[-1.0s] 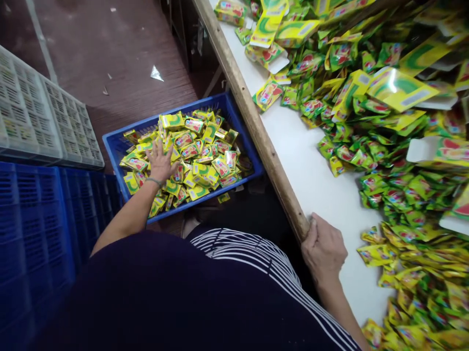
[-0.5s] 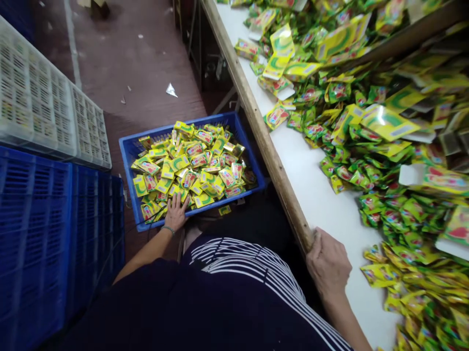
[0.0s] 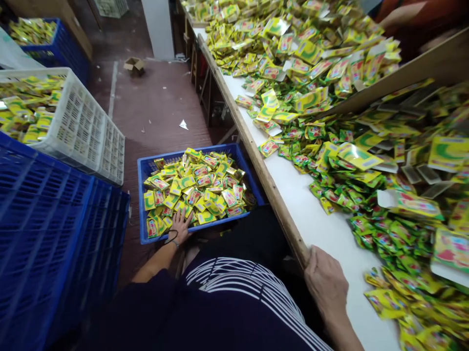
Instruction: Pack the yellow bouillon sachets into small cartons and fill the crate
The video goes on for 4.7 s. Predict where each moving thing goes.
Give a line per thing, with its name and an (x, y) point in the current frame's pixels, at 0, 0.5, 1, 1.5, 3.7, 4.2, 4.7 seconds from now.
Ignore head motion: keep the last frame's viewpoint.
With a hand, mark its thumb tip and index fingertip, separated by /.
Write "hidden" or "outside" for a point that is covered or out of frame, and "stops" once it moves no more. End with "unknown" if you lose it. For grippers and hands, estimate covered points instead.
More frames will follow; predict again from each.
blue crate of yellow cartons: (198, 191) (199, 190) (198, 192) (187, 162) (188, 155) stops
left hand: (192, 231)/(192, 212) (191, 232)/(191, 212) (191, 232)/(191, 211) (188, 193)/(184, 178) (204, 231)/(194, 215) (194, 259)/(190, 252) unknown

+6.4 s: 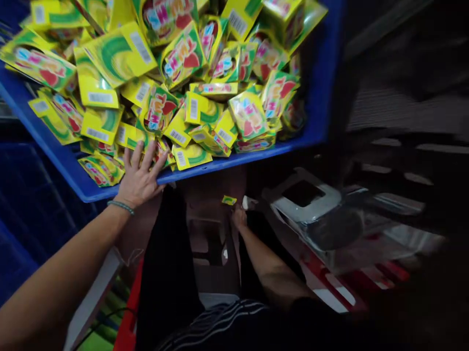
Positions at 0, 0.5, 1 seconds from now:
small yellow carton: (229, 200) (220, 207) (203, 220)
right hand: (233, 210)/(234, 206) (229, 195)/(227, 193) (205, 217)/(209, 210)

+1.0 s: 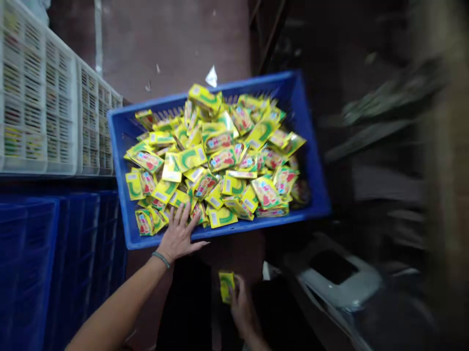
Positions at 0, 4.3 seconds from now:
blue crate of yellow cartons: (216, 161) (221, 173)
left hand: (205, 241)/(200, 211) (123, 195)/(119, 194)
right hand: (233, 281)/(234, 273) (279, 203)/(299, 203)

